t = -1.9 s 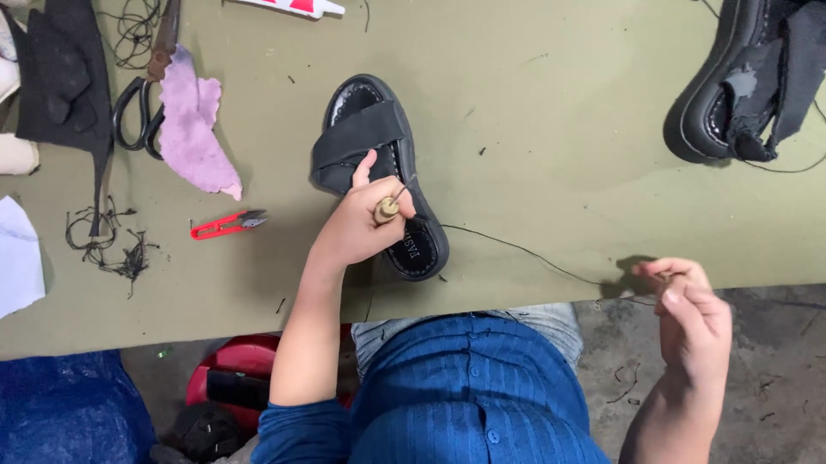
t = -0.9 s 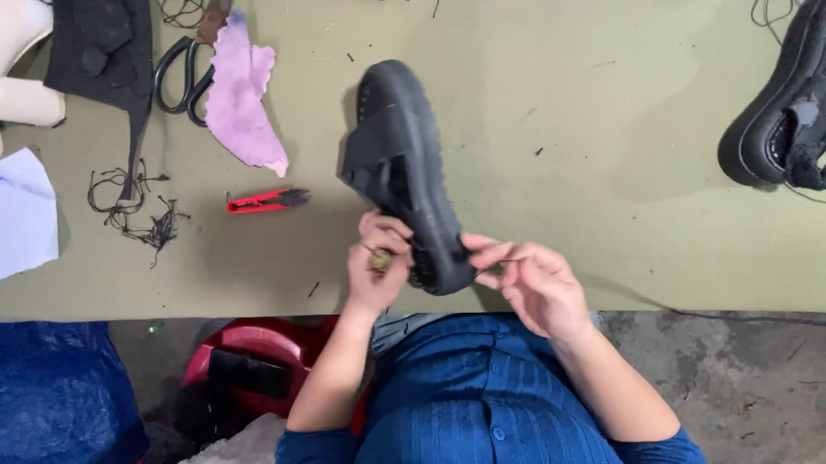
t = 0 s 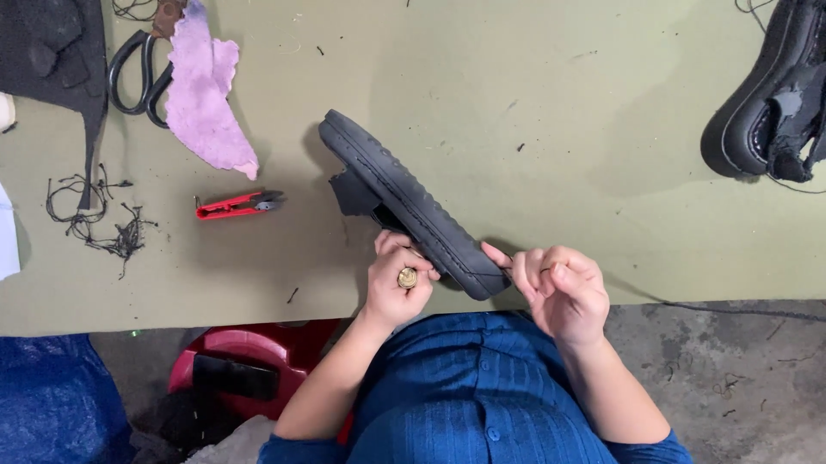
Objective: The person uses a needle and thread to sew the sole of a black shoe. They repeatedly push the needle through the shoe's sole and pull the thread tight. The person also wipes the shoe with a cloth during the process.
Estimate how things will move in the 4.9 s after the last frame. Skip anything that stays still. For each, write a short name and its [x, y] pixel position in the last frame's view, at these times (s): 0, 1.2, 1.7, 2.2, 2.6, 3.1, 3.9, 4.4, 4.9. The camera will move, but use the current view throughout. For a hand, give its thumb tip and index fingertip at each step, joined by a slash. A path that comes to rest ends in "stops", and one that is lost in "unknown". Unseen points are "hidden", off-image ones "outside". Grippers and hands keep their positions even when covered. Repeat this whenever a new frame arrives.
black sandal: [408, 206] [406, 210] [410, 207] [411, 208] [413, 208] [408, 210] [409, 226] [421, 218] [445, 207]
wooden-handled sewing awl: [408, 277] [403, 280] [405, 280] [403, 279] [407, 281] [396, 280] [375, 325] [308, 117] [371, 157]
black sewing thread: [523, 271] [556, 335] [540, 305] [540, 305] [512, 307] [553, 306] [425, 315] stops
left hand: [424, 262]/[427, 272] [417, 270]/[422, 276] [419, 272]/[425, 276] [423, 267]/[427, 275] [424, 266]/[428, 272] [416, 272]/[420, 274] [390, 284]/[401, 261] [316, 137]/[286, 89] [407, 172]/[411, 158]
right hand: [555, 268]/[554, 294] [649, 380]/[637, 404] [589, 349]/[562, 317] [510, 309]/[515, 249] [486, 315]/[517, 237] [607, 328]/[598, 325] [449, 339]/[469, 246] [461, 303]/[484, 243] [469, 294]/[502, 237]

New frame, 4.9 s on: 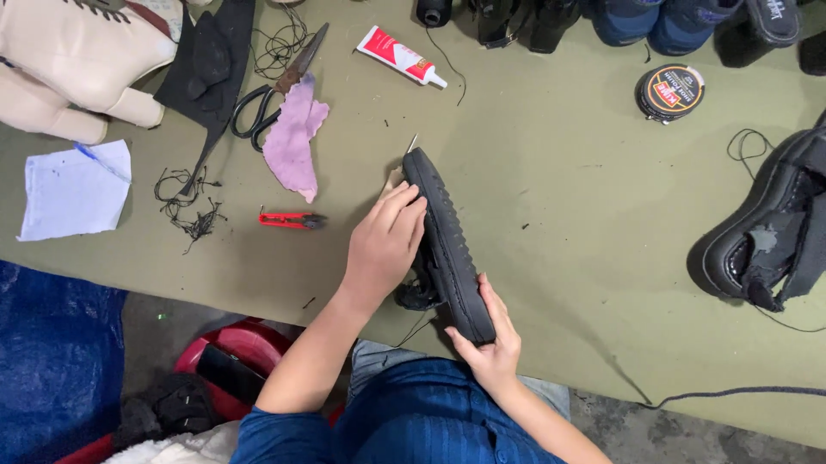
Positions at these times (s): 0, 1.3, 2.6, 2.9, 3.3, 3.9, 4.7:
black sandal: [441, 247] [440, 253] [431, 229] [453, 267] [433, 252] [470, 265] [475, 237]
purple cloth: [294, 139] [294, 139] [467, 209] [458, 261] [441, 151] [495, 201] [348, 127]
left hand: [417, 212]/[422, 203] [407, 229]/[417, 180] [473, 275]/[489, 246] [478, 198]/[470, 201] [431, 99]/[411, 137] [520, 129]/[469, 166] [389, 173]/[389, 136]
right hand: [448, 328]/[484, 285] [445, 328]/[481, 285] [448, 328]/[488, 284] [448, 324]/[489, 281] [443, 333]/[480, 284] [451, 336]/[500, 288] [502, 316]/[531, 280]

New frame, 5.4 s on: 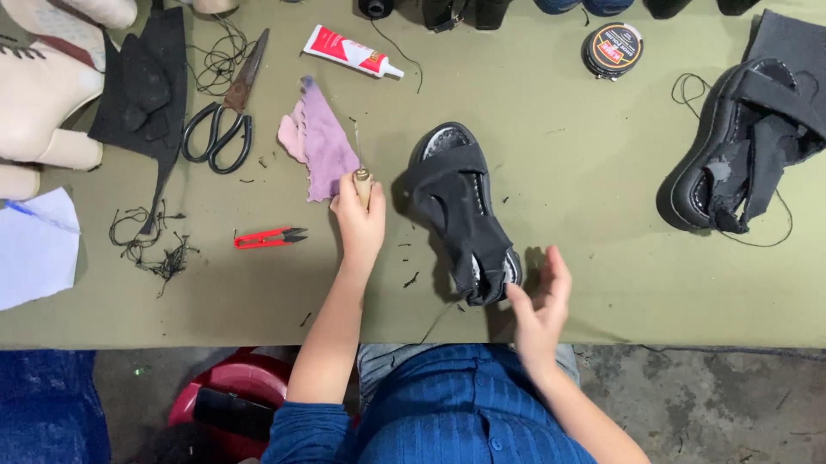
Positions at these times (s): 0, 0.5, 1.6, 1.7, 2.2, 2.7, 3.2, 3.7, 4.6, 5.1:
black sandal: [462, 213] [462, 211] [477, 187] [478, 188] [478, 189] [469, 190] [450, 206] [443, 211] stops
wooden-handled sewing awl: [363, 180] [459, 261] [539, 150] [535, 151] [538, 151] [512, 160] [480, 176] [469, 198] [426, 212] [434, 210]
black sewing thread: [436, 321] [436, 321] [436, 321] [436, 321] [436, 321] [436, 321] [500, 267] [506, 275] [516, 261] [566, 274]
left hand: [374, 184]/[366, 177] [448, 282]/[440, 270] [490, 182]/[483, 191] [488, 186]/[481, 192] [492, 187]/[481, 192] [485, 189]/[476, 194] [461, 204]/[452, 208] [454, 211]/[446, 215] [442, 218]/[432, 229] [436, 219]/[426, 227]
right hand: [509, 285]/[551, 248] [514, 287]/[527, 267] [515, 278]/[522, 267] [518, 276]/[523, 268] [525, 275]/[521, 274] [535, 258]/[534, 236] [505, 279]/[509, 266] [506, 289]/[520, 241] [538, 279]/[520, 281] [638, 311]/[631, 311]

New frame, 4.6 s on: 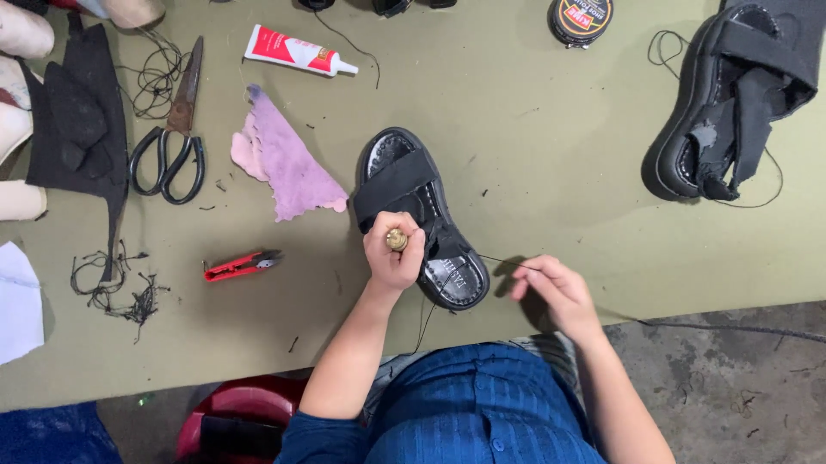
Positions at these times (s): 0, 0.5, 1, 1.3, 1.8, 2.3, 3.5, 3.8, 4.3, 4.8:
black sandal: [418, 217] [422, 217] [432, 213] [436, 212] [439, 217] [437, 210] [423, 205] [428, 201] stops
wooden-handled sewing awl: [396, 238] [392, 242] [407, 232] [414, 229] [374, 303] [475, 287] [434, 283] [450, 275] [449, 285] [446, 289]
black sewing thread: [503, 260] [557, 271] [539, 266] [539, 266] [539, 266] [539, 266] [539, 266] [539, 266] hidden hidden
left hand: [420, 226]/[411, 239] [414, 229]/[404, 239] [428, 225]/[421, 233] [433, 229]/[428, 233] [379, 300]/[383, 293] [466, 283]/[477, 259] [423, 301]/[427, 272] [437, 290]/[442, 262] [443, 300]/[436, 268] [443, 305]/[437, 274]
right hand: [529, 273]/[511, 278] [634, 295]/[628, 297] [654, 356]/[632, 350] [522, 307]/[531, 281] [515, 300]/[504, 295] [508, 301]/[504, 284] [474, 283]/[468, 239] [487, 278]/[502, 239] [478, 283]/[491, 237] [477, 296]/[487, 223]

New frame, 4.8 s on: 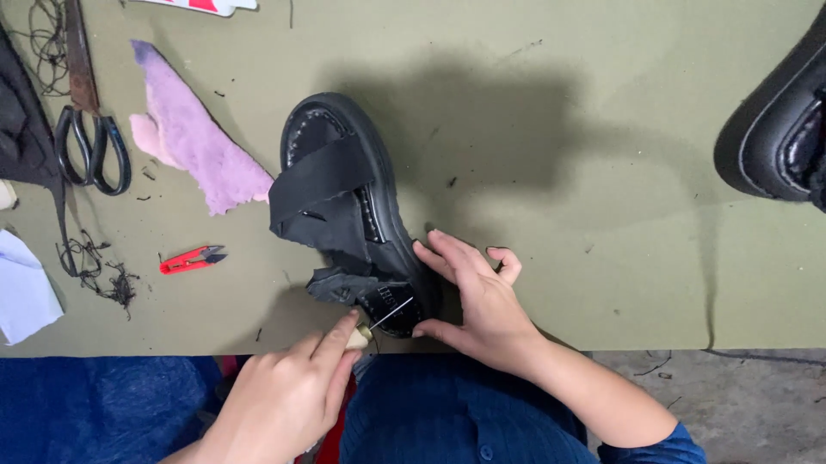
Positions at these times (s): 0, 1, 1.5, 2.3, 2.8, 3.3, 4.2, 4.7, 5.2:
black sandal: [354, 215] [353, 213] [366, 215] [364, 210] [366, 207] [364, 207] [357, 213] [328, 220] [322, 241]
wooden-handled sewing awl: [363, 335] [359, 324] [360, 329] [369, 334] [377, 326] [379, 324] [388, 309] [378, 306] [366, 325]
black sewing thread: hidden hidden hidden hidden hidden hidden [506, 278] [466, 330] [415, 329]
left hand: [354, 359]/[356, 313] [345, 340]/[357, 306] [351, 349]/[360, 312] [372, 353]/[365, 314] [379, 345]/[373, 305] [381, 342]/[372, 308] [388, 323]/[387, 295] [386, 318]/[380, 296] [367, 337]/[367, 314]
right hand: [412, 334]/[431, 239] [459, 301]/[470, 247] [469, 367]/[447, 319] [479, 340]/[454, 287] [475, 343]/[450, 289] [473, 341]/[450, 289] [526, 300]/[505, 290] [497, 310]/[495, 322] [532, 291]/[507, 293]

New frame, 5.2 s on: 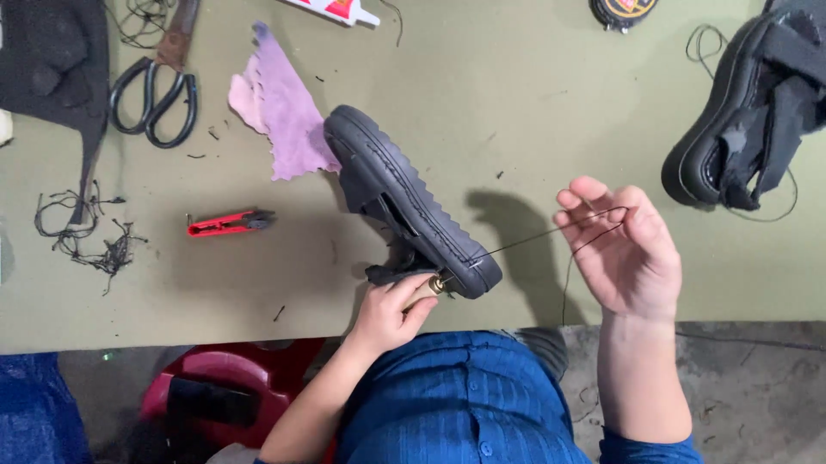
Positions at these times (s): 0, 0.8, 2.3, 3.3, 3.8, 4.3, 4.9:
black sandal: [408, 204] [402, 211] [402, 207] [400, 210] [400, 212] [397, 212] [393, 216]
wooden-handled sewing awl: [436, 285] [428, 298] [431, 294] [430, 296] [431, 299] stops
black sewing thread: [555, 231] [508, 278] [492, 272] [498, 269] hidden hidden hidden
left hand: [436, 296]/[438, 275] [427, 309]/[429, 287] [432, 306]/[431, 282] [432, 307]/[435, 283] [437, 314]/[441, 284] [436, 318]/[431, 316] [437, 322]/[422, 299]
right hand: [633, 210]/[609, 217] [494, 268]/[486, 256] [508, 287]/[504, 279] [505, 300]/[479, 278] [455, 302]/[482, 274] [455, 287]/[481, 269] [458, 287]/[478, 274]

